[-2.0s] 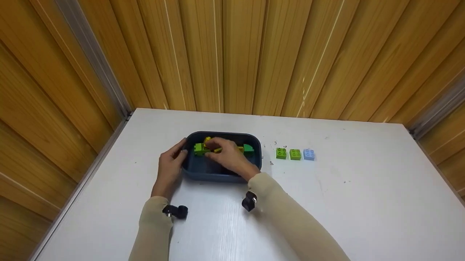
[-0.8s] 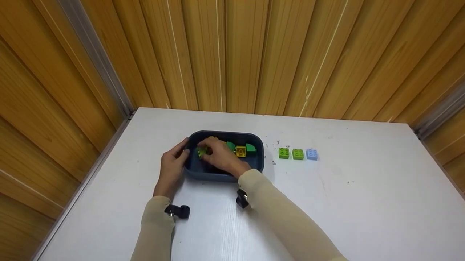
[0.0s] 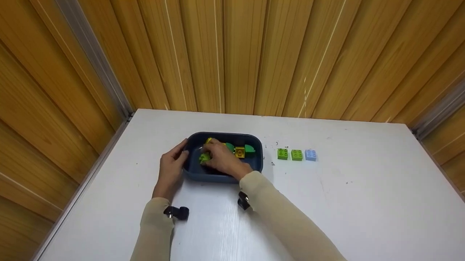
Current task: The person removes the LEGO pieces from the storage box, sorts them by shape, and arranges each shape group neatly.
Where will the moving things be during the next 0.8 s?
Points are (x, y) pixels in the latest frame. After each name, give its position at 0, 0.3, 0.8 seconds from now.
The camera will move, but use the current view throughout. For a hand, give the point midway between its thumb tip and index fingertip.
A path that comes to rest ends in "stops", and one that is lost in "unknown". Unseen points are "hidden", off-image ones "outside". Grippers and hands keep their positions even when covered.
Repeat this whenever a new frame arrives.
lime green square brick: (205, 157) (203, 155) (214, 151)
right hand: (205, 160) (207, 156) (219, 154)

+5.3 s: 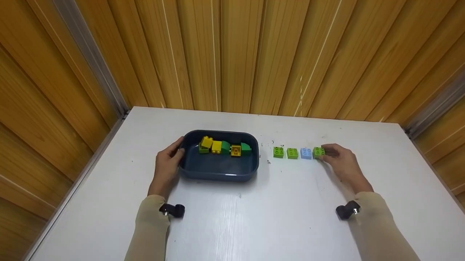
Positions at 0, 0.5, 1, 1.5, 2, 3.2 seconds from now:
right hand: (325, 154) (325, 156) (325, 155) (325, 155) (322, 146) (257, 141)

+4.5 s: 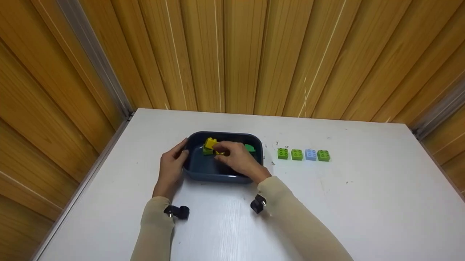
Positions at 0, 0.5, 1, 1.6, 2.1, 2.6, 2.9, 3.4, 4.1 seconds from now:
lime green square brick: (208, 151) (208, 151) (207, 152) (208, 152) (209, 157) (209, 157) (211, 159) (214, 154) (235, 151)
right hand: (218, 155) (214, 157) (213, 159) (215, 155) (213, 159) (212, 161) (212, 162) (216, 157) (237, 152)

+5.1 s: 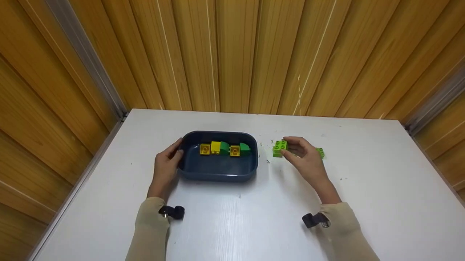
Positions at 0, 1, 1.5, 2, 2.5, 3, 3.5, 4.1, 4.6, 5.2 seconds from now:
lime green square brick: (280, 146) (308, 142) (325, 142) (334, 147) (334, 152) stops
right hand: (287, 148) (313, 144) (330, 144) (342, 148) (341, 153) (340, 156) (339, 155) (339, 153) (339, 151) (318, 139)

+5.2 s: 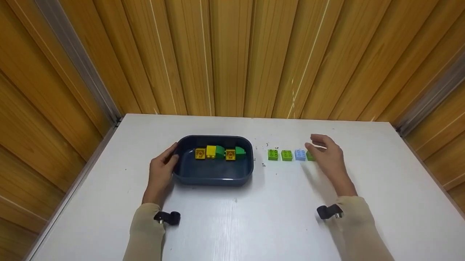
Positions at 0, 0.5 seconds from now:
right hand: (312, 142) (277, 144)

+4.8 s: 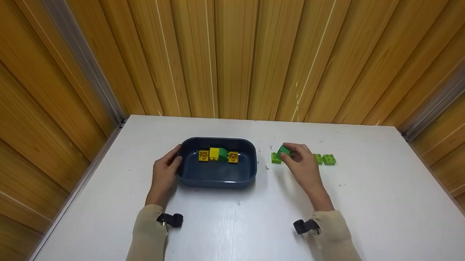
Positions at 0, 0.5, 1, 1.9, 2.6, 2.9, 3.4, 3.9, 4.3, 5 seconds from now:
dark green curved brick: (283, 152) (284, 154) (286, 157) (284, 166) (278, 169) stops
right hand: (285, 151) (286, 154) (287, 158) (288, 166) (281, 167) (280, 167) (280, 169) (283, 172) (287, 165) (280, 156)

